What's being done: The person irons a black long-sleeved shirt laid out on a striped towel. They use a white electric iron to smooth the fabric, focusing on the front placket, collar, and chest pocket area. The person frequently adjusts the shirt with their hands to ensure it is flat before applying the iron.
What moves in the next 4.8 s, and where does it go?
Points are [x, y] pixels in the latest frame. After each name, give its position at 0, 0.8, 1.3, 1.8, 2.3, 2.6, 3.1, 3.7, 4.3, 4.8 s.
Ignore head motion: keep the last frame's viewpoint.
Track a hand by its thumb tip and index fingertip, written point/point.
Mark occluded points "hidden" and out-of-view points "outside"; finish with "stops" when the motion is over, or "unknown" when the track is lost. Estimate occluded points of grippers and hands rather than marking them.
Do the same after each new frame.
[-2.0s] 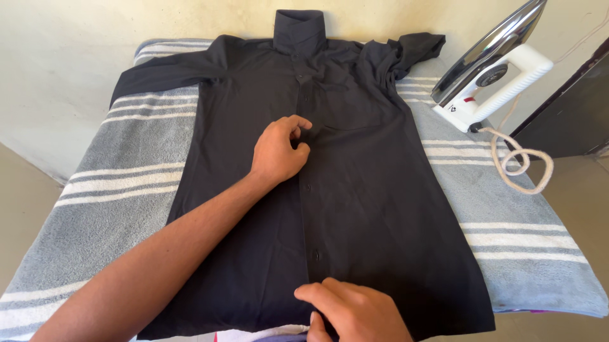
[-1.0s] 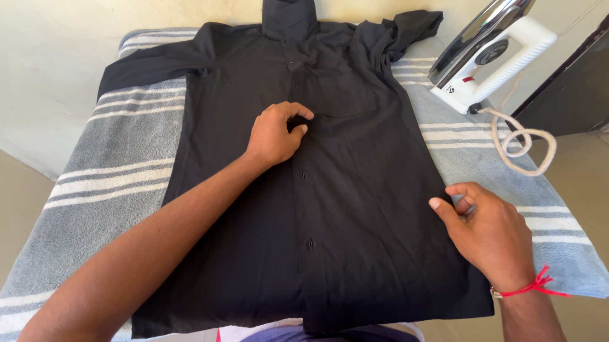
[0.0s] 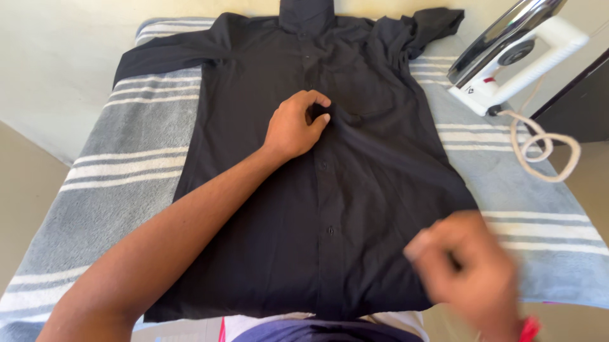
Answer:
left hand: [324, 119]/[324, 106] [321, 122]/[321, 106] [333, 127]/[331, 105] [333, 127]/[328, 106] [333, 128]/[324, 99] [336, 126]/[318, 89] [338, 126]/[319, 81] [322, 123]/[321, 86] stops
right hand: [416, 242]/[429, 240] [367, 329]/[357, 298] [415, 104]/[430, 100] [425, 99]/[437, 94] [426, 94]/[435, 89] [424, 108]/[434, 111] [423, 108]/[443, 86] [434, 194]/[452, 151] [320, 299]/[326, 272] [332, 284]/[322, 274]

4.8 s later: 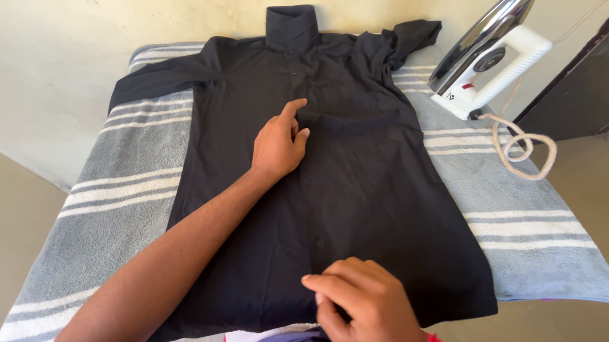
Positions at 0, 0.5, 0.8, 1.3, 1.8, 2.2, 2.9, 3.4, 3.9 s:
black long-sleeved shirt: [310, 164] [311, 164] [309, 164] [307, 165] [312, 159] [306, 155] [294, 153] [287, 148] [295, 152]
left hand: [306, 134]/[302, 103] [303, 139]/[305, 115] [303, 140]/[305, 116] [304, 139]/[305, 116] [406, 167]/[408, 143] [411, 117]/[403, 109] [383, 78]/[386, 79] [370, 58]/[372, 51] [321, 51]/[319, 41]
right hand: [323, 293]/[312, 283] [368, 247]/[374, 226] [399, 231]/[413, 193] [451, 201]/[452, 178] [431, 206]/[443, 179] [425, 205]/[435, 177] [414, 227]/[426, 195] [381, 147]/[378, 128] [325, 77]/[345, 55]

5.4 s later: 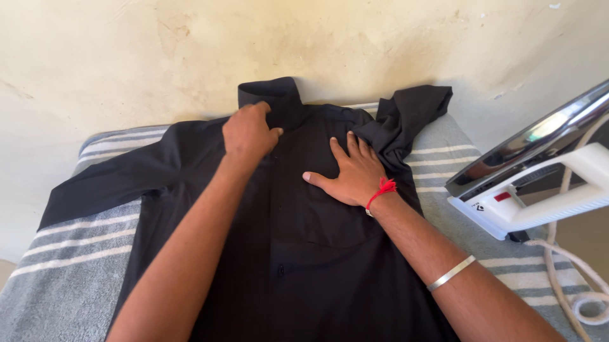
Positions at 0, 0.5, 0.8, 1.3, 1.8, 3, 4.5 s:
left hand: [278, 128]/[268, 112] [272, 112]/[266, 102] [284, 131]/[259, 93] [314, 142]/[314, 122] [317, 144]/[312, 121] [284, 150]/[271, 131] [333, 164]/[321, 142]
right hand: [306, 177]/[336, 137] [306, 179]/[335, 140] [306, 177]/[335, 139] [305, 180]/[340, 135] [312, 150]/[343, 126] [302, 169]/[309, 149] [339, 151]/[339, 134]

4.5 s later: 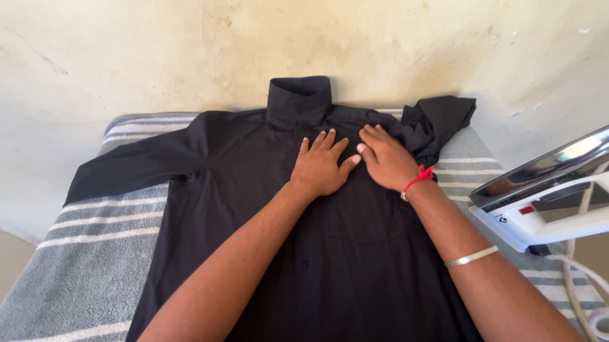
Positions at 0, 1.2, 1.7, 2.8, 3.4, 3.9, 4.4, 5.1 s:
left hand: [356, 160]/[345, 138] [367, 156]/[344, 126] [374, 134]/[343, 113] [381, 155]/[376, 125] [384, 154]/[370, 121] [358, 177]/[353, 147] [357, 186]/[344, 146] [350, 221]/[337, 176]
right hand: [362, 147]/[362, 131] [363, 203]/[389, 162] [362, 199]/[388, 159] [362, 199]/[387, 157] [361, 200]/[387, 159] [360, 199]/[387, 158] [373, 193]/[391, 157] [429, 320]/[441, 248]

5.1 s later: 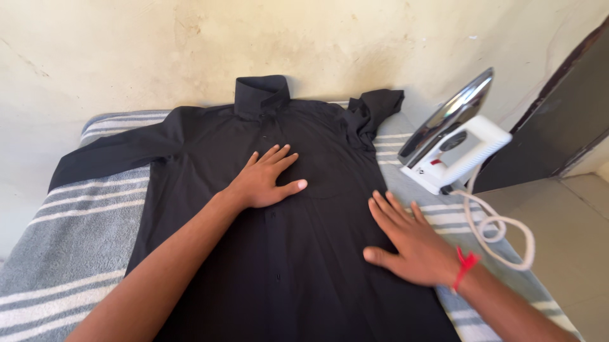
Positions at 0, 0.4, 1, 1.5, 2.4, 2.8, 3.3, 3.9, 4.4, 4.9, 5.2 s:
black long-sleeved shirt: [278, 219] [280, 230] [285, 248] [285, 248] [282, 251] [284, 247] [274, 264] [275, 259] [278, 259] [274, 265] [278, 254]
left hand: [304, 186]/[293, 155] [291, 216]/[279, 174] [298, 232]/[285, 191] [295, 227]/[284, 190] [293, 231]/[282, 194] [294, 228]/[283, 191] [290, 234]/[281, 197] [282, 224]/[281, 197] stops
right hand: [367, 254]/[375, 201] [404, 332]/[405, 258] outside/[430, 303] outside/[358, 294] outside/[321, 309] outside/[325, 250] outside outside/[287, 318] outside/[279, 268] outside outside/[308, 259]

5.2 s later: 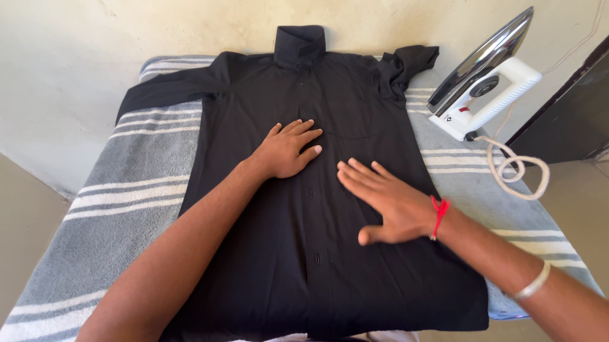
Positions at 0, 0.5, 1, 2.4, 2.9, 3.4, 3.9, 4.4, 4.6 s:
white electric iron: [481, 83] [481, 83] [481, 83] [481, 83] [457, 95] [389, 162] [359, 127] [389, 195] [389, 196]
left hand: [318, 148]/[318, 129] [320, 148]/[321, 130] [320, 149]/[321, 130] [322, 148]/[321, 128] [313, 140]/[311, 134] [310, 141]/[305, 137] [310, 142]/[305, 138] [310, 141]/[305, 119] [311, 141]/[302, 117]
right hand: [358, 249]/[340, 172] outside/[335, 281] [390, 308]/[364, 213] [505, 73]/[508, 76] [463, 61]/[464, 68] [365, 133]/[383, 128] [343, 97]/[344, 72] [376, 163]/[365, 130] [374, 164]/[364, 127]

